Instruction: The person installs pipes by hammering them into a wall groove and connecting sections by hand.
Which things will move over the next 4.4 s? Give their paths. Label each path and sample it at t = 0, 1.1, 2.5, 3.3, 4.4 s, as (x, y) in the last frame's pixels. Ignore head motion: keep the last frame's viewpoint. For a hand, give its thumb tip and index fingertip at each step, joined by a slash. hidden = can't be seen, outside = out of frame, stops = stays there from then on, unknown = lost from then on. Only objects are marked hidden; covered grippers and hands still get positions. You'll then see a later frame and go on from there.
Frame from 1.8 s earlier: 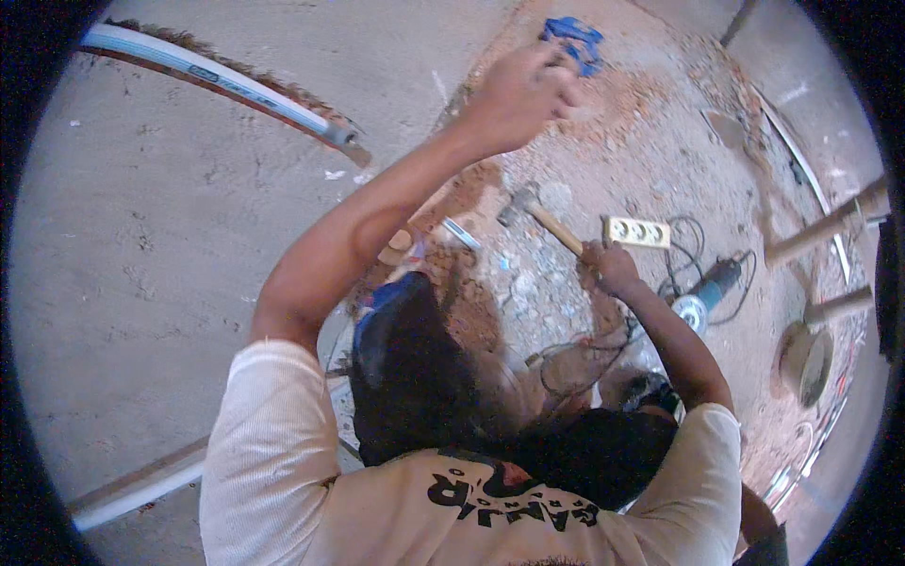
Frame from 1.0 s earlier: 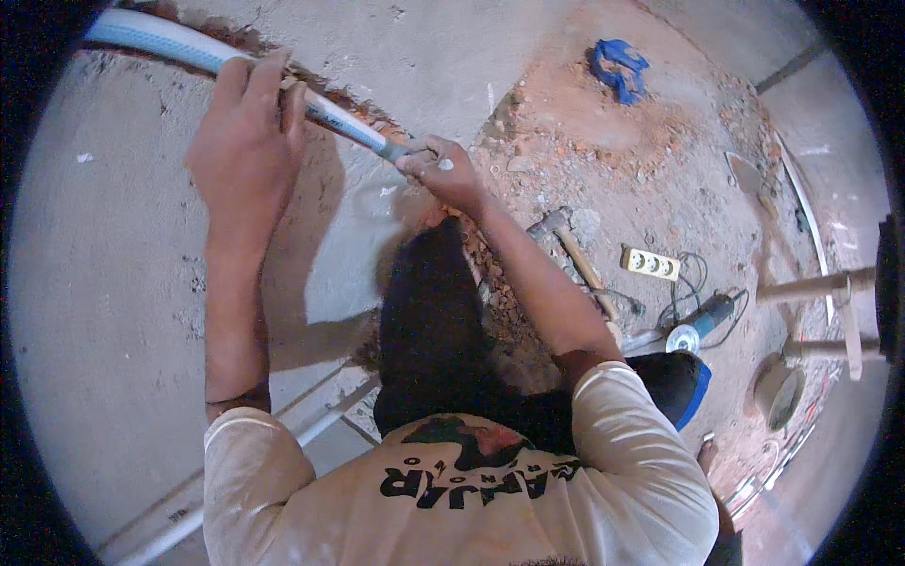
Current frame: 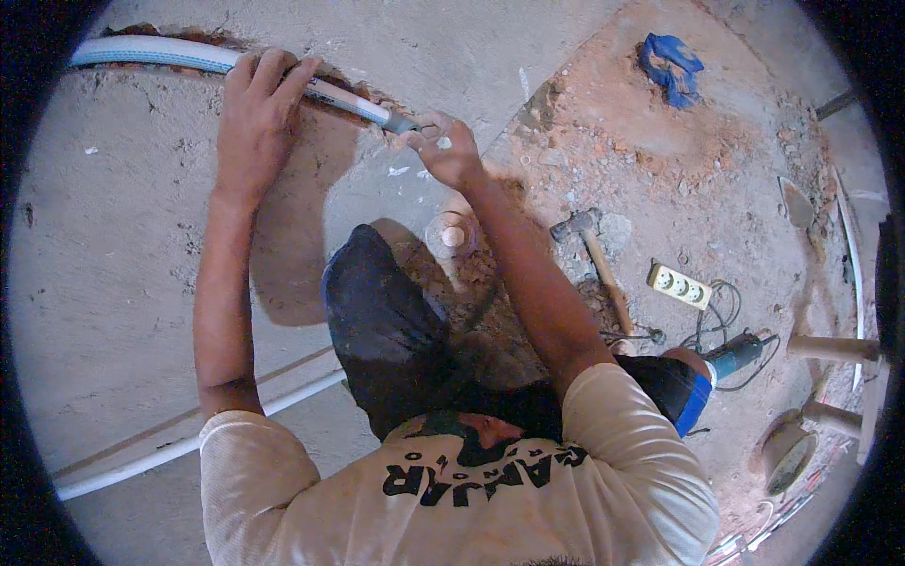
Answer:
wooden-handled hammer: (600, 260) (600, 260) (591, 130) (548, 185) (696, 248)
white and blue pipe with grey elbow fitting: (247, 65) (290, 73) (308, 73) stops
steel rod chisel: (482, 307) (482, 307) (493, 176) (493, 165) (483, 138)
left hand: (289, 92)/(315, 53) (369, 143)/(389, 116) (507, 165)/(513, 175) (434, 146)/(448, 145) (426, 125)/(443, 126)
right hand: (412, 140)/(421, 128) (500, 172)/(497, 160) (600, 64)/(597, 76) (515, 192)/(530, 154) (638, 263)/(625, 244)

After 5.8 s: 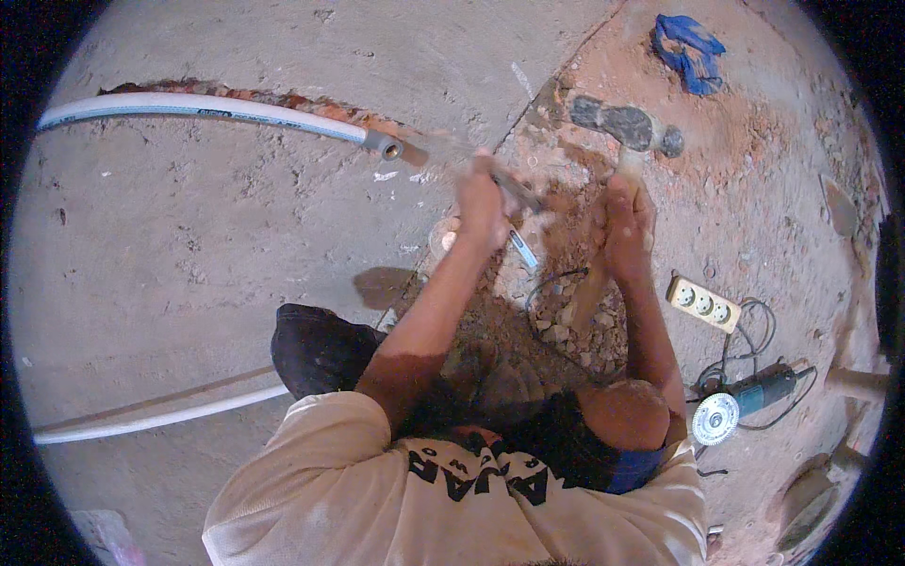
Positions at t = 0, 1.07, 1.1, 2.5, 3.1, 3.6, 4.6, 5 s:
wooden-handled hammer: (622, 191) (591, 209) (591, 209) (591, 209) (591, 209) (613, 226) (455, 158) (420, 141)
white and blue pipe with grey elbow fitting: (223, 108) (191, 109) (191, 110) (178, 117) (199, 109) (213, 103) (201, 105) (199, 104)
steel rod chisel: (509, 185) hidden hidden (556, 238) stops
left hand: (485, 152)/(506, 164) (325, 169)/(324, 162) (319, 170)/(318, 161) (323, 126)/(329, 109) (325, 125)/(329, 113) (312, 121)/(320, 110) stops
right hand: (611, 187)/(604, 195) (390, 162)/(413, 145) (391, 161)/(413, 143) (383, 148)/(404, 134) (524, 125)/(526, 119) (613, 228)/(627, 226) (432, 155)/(466, 119) (397, 143)/(434, 106)

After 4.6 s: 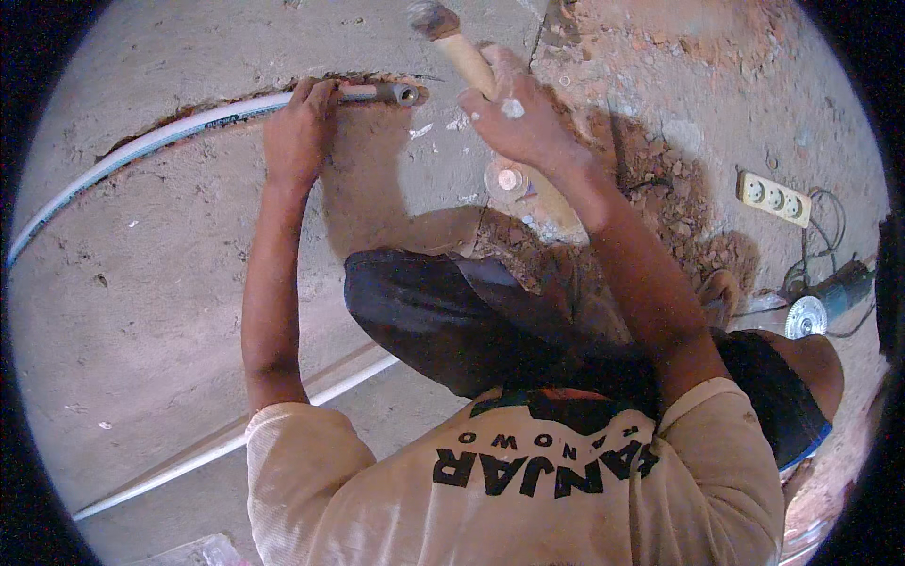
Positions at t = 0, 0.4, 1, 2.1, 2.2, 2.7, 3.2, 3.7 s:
wooden-handled hammer: (484, 82) (439, 70) (427, 75) (416, 87) (421, 84) (408, 105) (408, 105) (426, 92)
left hand: (334, 95)/(330, 82) (330, 101)/(331, 86) (335, 98)/(335, 88) (328, 102)/(330, 93) (330, 98)/(329, 93) (328, 102)/(327, 96) (333, 99)/(331, 92) (303, 111)/(307, 88)
right hand: (461, 90)/(483, 48) (418, 84)/(445, 42) (390, 98)/(417, 58) (401, 103)/(424, 90) (399, 105)/(427, 90) (394, 112)/(424, 102) (397, 109)/(424, 99) (411, 99)/(435, 83)

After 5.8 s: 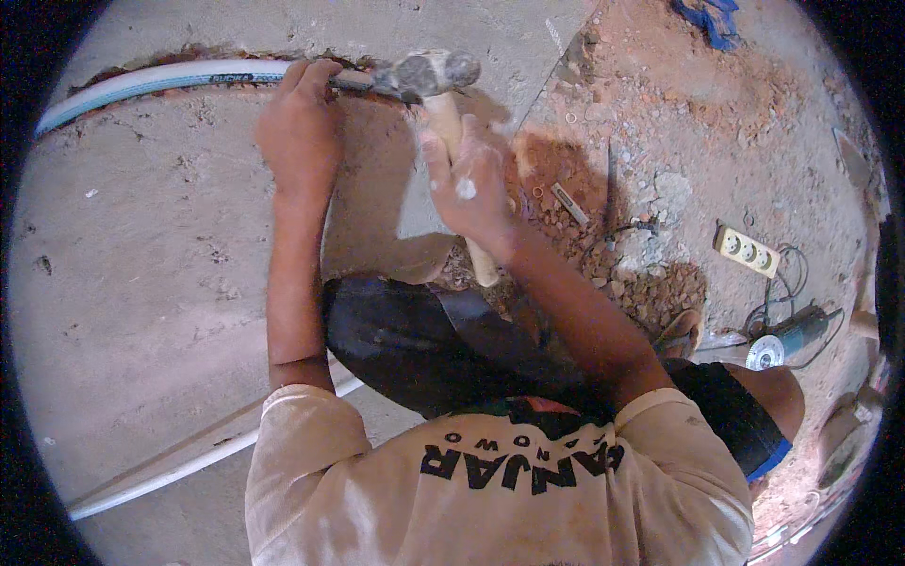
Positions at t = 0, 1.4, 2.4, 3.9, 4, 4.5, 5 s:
wooden-handled hammer: (448, 134) (461, 127) (572, 93) (455, 135) (471, 122) (537, 89) (572, 93)
white and blue pipe with grey elbow fitting: (233, 72) (238, 98) (246, 88) (238, 89) (243, 97) (250, 86) (244, 80)
right hand: (458, 158)/(455, 148) (450, 138)/(459, 120) (474, 146)/(484, 126) (450, 152)/(453, 141) (463, 140)/(466, 127) (467, 161)/(475, 122) (443, 149)/(466, 133)

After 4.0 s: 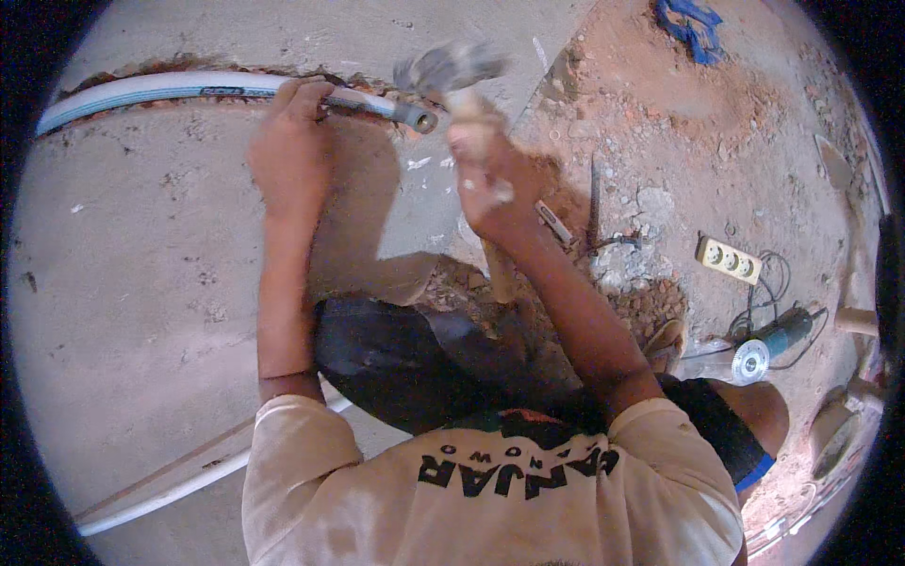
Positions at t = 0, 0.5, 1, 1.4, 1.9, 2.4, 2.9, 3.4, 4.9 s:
wooden-handled hammer: (471, 130) (545, 101) (580, 107) (560, 101) (562, 107) (446, 142) (447, 147) (527, 126) (538, 123)
white and blue pipe with grey elbow fitting: (233, 85) (243, 74) (237, 65) (239, 65) (237, 66) (234, 66) (228, 74) (212, 68) (249, 50)
left hand: (310, 110)/(325, 82) (319, 105)/(333, 76) (318, 99)/(334, 72) (319, 100)/(336, 71) (315, 101)/(332, 70) (317, 97)/(334, 71) (316, 103)/(331, 77) (351, 121)/(373, 123) (367, 92)/(377, 75)
right hand: (462, 149)/(464, 135) (467, 170)/(477, 130) (442, 157)/(466, 141) (476, 145)/(485, 124) (474, 143)/(478, 121) (453, 164)/(443, 144) (430, 159)/(438, 137) (500, 147)/(506, 119) (513, 120)/(525, 122)

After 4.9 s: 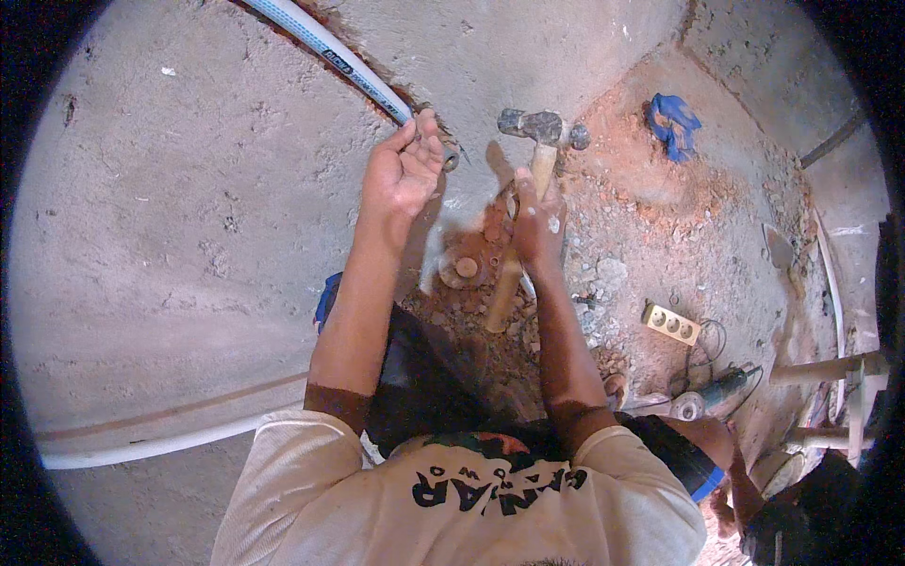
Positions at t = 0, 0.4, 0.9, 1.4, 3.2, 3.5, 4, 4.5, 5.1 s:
wooden-handled hammer: (536, 184) (528, 189) (531, 188) (515, 193) (476, 182) (493, 208) (484, 198) (455, 174) (516, 166)
left hand: (408, 124)/(419, 114) (406, 127)/(413, 114) (409, 124)/(417, 112) (411, 119)/(423, 106) (407, 128)/(430, 108) (405, 128)/(428, 108) (405, 130)/(429, 107) (405, 128)/(431, 104) (401, 152)/(414, 148)
right hand: (519, 177)/(524, 182) (507, 176)/(516, 186) (516, 178)/(523, 181) (472, 236)/(479, 205) (458, 207)/(464, 186) (451, 218)/(462, 192) (456, 208)/(461, 182) (457, 208)/(473, 181) (489, 205)/(495, 201)

